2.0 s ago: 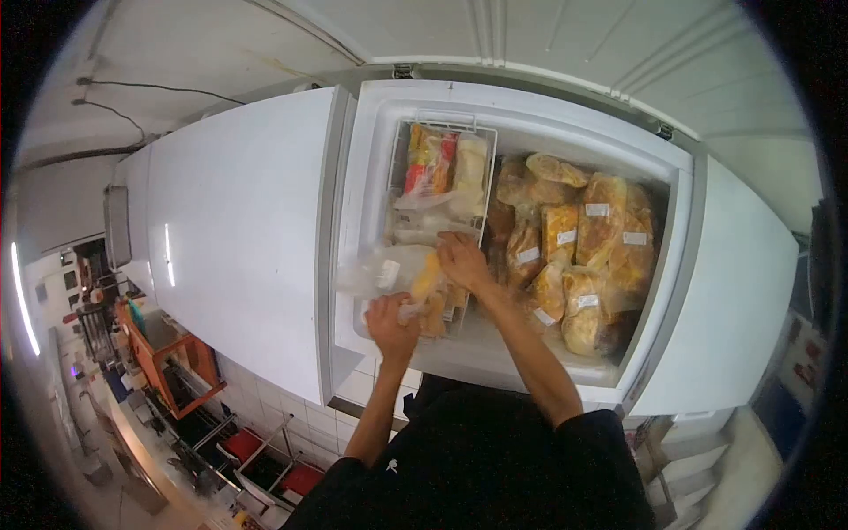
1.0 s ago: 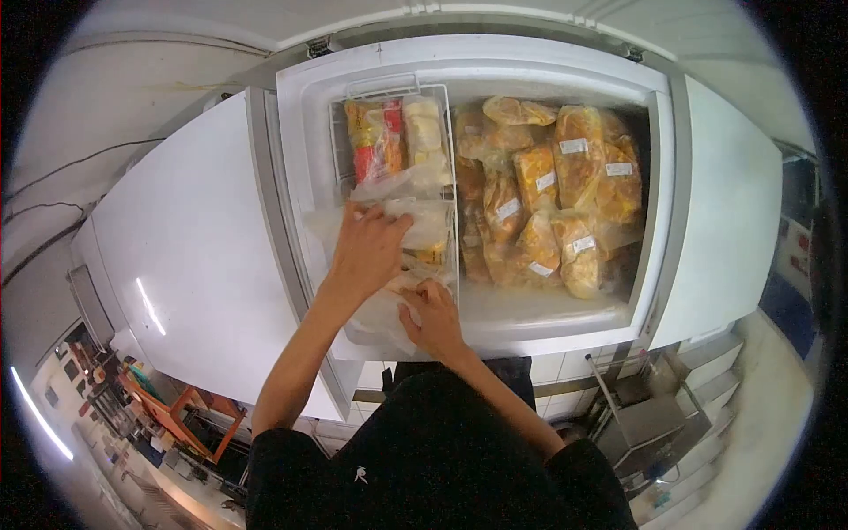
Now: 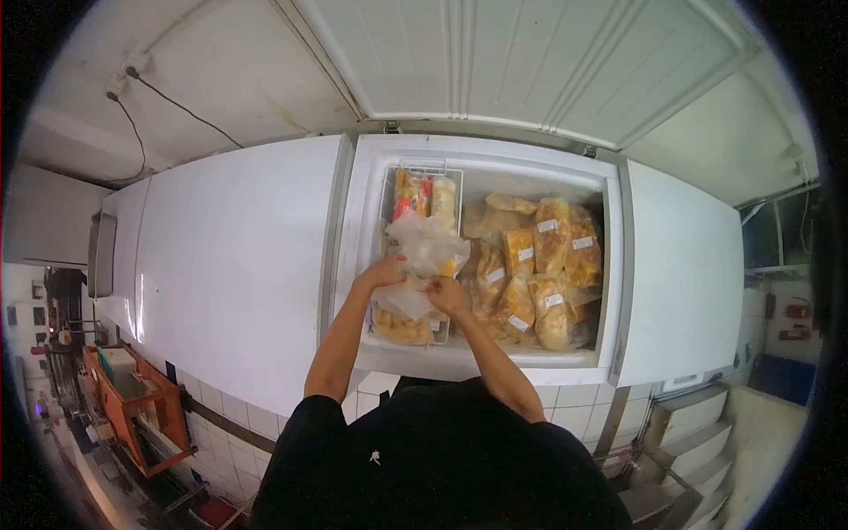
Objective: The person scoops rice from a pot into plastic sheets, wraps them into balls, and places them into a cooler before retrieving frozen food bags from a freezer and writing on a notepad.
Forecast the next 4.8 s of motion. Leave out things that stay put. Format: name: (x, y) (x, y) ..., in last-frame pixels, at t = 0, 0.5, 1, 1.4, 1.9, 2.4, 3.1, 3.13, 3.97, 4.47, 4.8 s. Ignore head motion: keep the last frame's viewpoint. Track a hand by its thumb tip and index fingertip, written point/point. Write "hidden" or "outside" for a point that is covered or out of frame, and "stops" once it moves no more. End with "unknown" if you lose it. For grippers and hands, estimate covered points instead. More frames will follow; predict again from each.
white chest freezer lid: (510, 64) (510, 64) (510, 64) (527, 22) (516, 24) (516, 24) (516, 24) (516, 24) (516, 24) hidden hidden
clear bag of yellow slices: (427, 246) (423, 238) (430, 235) (415, 264) (415, 264) (415, 264) (415, 264) (415, 264) hidden hidden hidden
clear labelled bag of patties: hidden (399, 269) (404, 256) (359, 287) (377, 427) (389, 424) (383, 418) (385, 419) (322, 488) (299, 511) (245, 524)
frosted bag of brown food: hidden hidden hidden hidden (478, 247) (472, 248) (415, 248) (418, 244) (348, 374) hidden hidden
left hand: (401, 280)/(404, 253) (393, 277)/(393, 246) (388, 255)/(378, 252) (334, 323)/(339, 319) (369, 447)/(368, 453) (379, 438)/(386, 443) stops
right hand: (423, 287)/(426, 284) (423, 266)/(423, 267) (458, 197)/(451, 185) unknown

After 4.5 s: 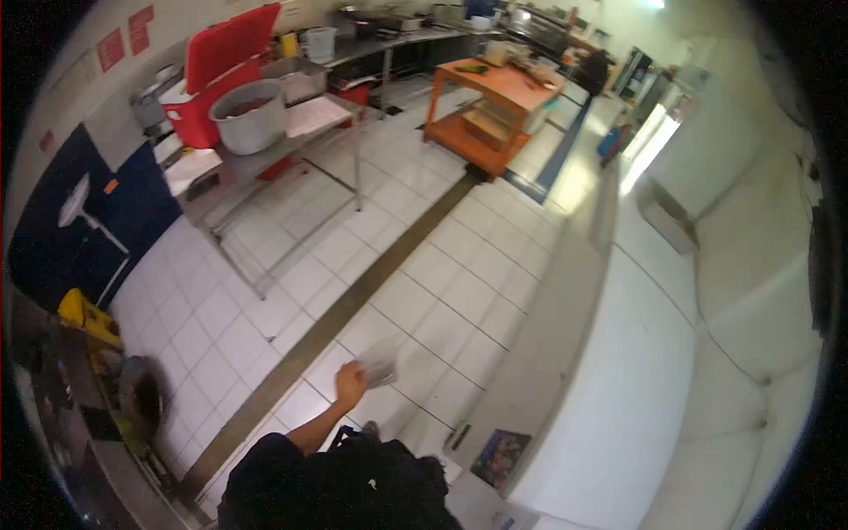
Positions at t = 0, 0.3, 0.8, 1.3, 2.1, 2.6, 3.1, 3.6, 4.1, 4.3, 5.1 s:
clear labelled bag of patties: (378, 366) (383, 242) (397, 117) (374, 68) (358, 33) (355, 30) (355, 30) (352, 38) (352, 45) stops
left hand: (361, 373)/(361, 368) (368, 248)/(366, 251) (388, 119)/(385, 120) unknown
right hand: (599, 476)/(611, 471) (550, 328)/(555, 330) (422, 122)/(423, 125) unknown

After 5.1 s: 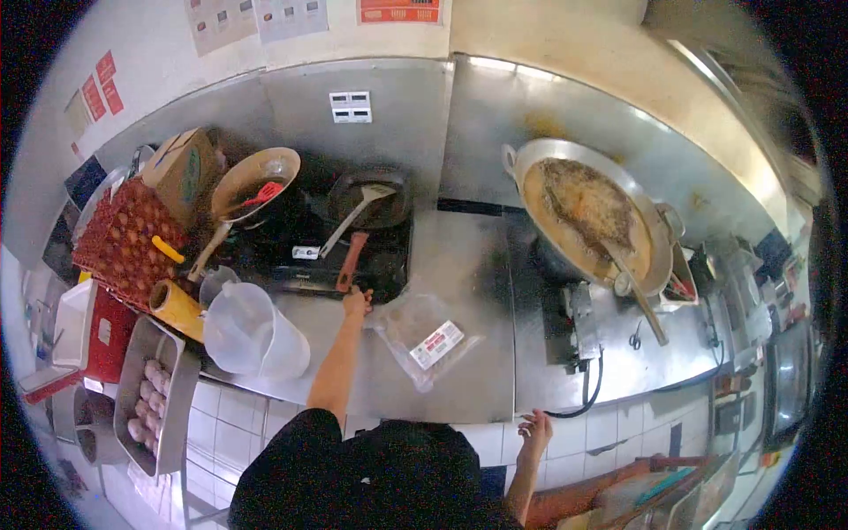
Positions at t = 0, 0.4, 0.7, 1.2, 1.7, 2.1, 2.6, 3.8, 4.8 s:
left hand: (352, 279)/(365, 288) (357, 282)/(367, 281) (363, 281)/(369, 278) (369, 286)/(362, 298) (356, 281)/(367, 287) (358, 281)/(359, 291) (363, 282)/(359, 288) (359, 280)/(366, 287) (344, 228)/(325, 224)
right hand: (540, 410)/(533, 409) (505, 427)/(498, 426) (473, 458)/(466, 457) (468, 457)/(461, 455) (468, 445)/(460, 444) (471, 446)/(462, 445) (464, 450)/(456, 449) (466, 451)/(458, 450) (349, 268)/(348, 271)

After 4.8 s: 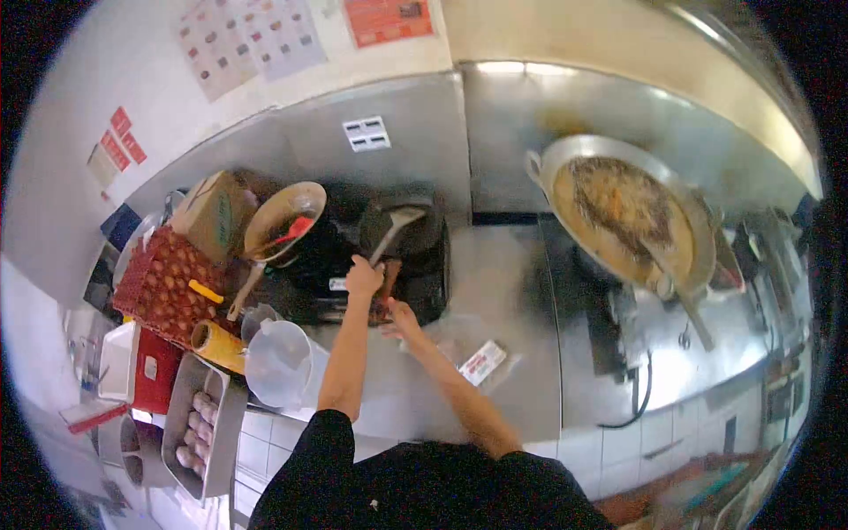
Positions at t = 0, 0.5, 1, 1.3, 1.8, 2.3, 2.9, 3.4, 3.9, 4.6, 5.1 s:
clear labelled bag of patties: (472, 355) (472, 355) (472, 355) (472, 355) (472, 355) (462, 355) (479, 369) (506, 394) (474, 390) (472, 372) (491, 419)
grey slotted spatula: (390, 235) (364, 231) (353, 244) (350, 256) (336, 284) (334, 275) (344, 288) stops
round frozen patty: hidden hidden hidden hidden hidden hidden hidden hidden hidden (395, 229) (418, 218)
round frozen patty: hidden hidden hidden hidden hidden hidden hidden hidden hidden (378, 240) (385, 219)
left hand: (378, 260)/(359, 258) (362, 275)/(357, 273) (357, 298)/(358, 300) (352, 298)/(354, 301) (350, 331)/(362, 332) (350, 326)/(345, 321) (462, 357)/(465, 346) (494, 396)/(504, 380) (460, 381)/(457, 377) (380, 227)/(381, 216) (378, 204)/(381, 199)
right hand: (386, 301)/(386, 303) (389, 291)/(387, 296) (393, 292)/(388, 298) (391, 290)/(384, 298) (396, 308)/(396, 313) (454, 356)/(468, 343) (496, 361)/(506, 364) (532, 383)/(506, 377) (505, 373)/(479, 368) (484, 364)/(469, 352) (508, 416)/(501, 399)

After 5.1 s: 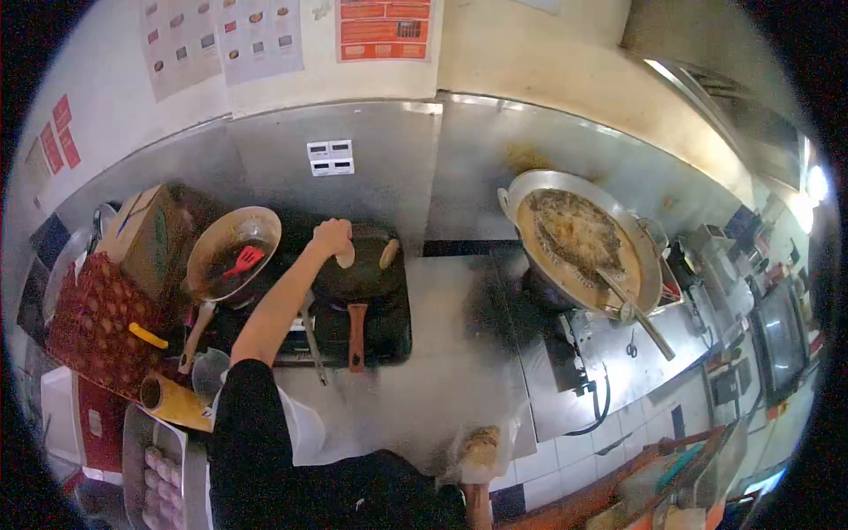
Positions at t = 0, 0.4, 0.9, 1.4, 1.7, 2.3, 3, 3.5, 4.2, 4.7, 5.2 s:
clear labelled bag of patties: (480, 448) hidden hidden hidden hidden hidden (414, 448) hidden hidden hidden hidden
round frozen patty: (344, 253) (336, 278) (336, 278) (336, 278) (336, 278) (336, 278) (336, 278) hidden hidden hidden hidden
left hand: (343, 238)/(346, 232) (356, 247)/(355, 243) (392, 254)/(387, 243) (387, 259)/(381, 233) (379, 245)/(382, 228) (423, 409)/(397, 376) (395, 449)/(372, 435) (607, 502)/(603, 495) (742, 383)/(737, 392) (751, 366)/(745, 372) (757, 333)/(756, 333)

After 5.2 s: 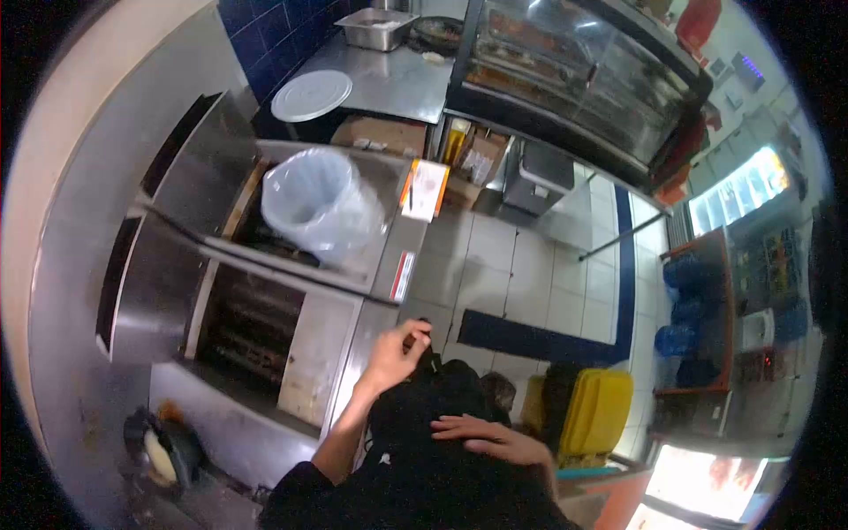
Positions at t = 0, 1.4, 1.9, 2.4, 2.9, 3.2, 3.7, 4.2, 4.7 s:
clear ballpoint pen: (412, 193) (406, 177) (410, 170) (401, 162) (414, 170) stops
left hand: (424, 336)/(424, 326) (422, 173)/(417, 170) (424, 165)/(418, 166) (414, 160)/(407, 162) (428, 167)/(420, 170) (427, 169)/(421, 172) (425, 172)/(418, 175) (420, 167)/(412, 172) (425, 164)/(417, 170)
right hand: (473, 449)/(441, 438) (436, 177)/(435, 168) stops

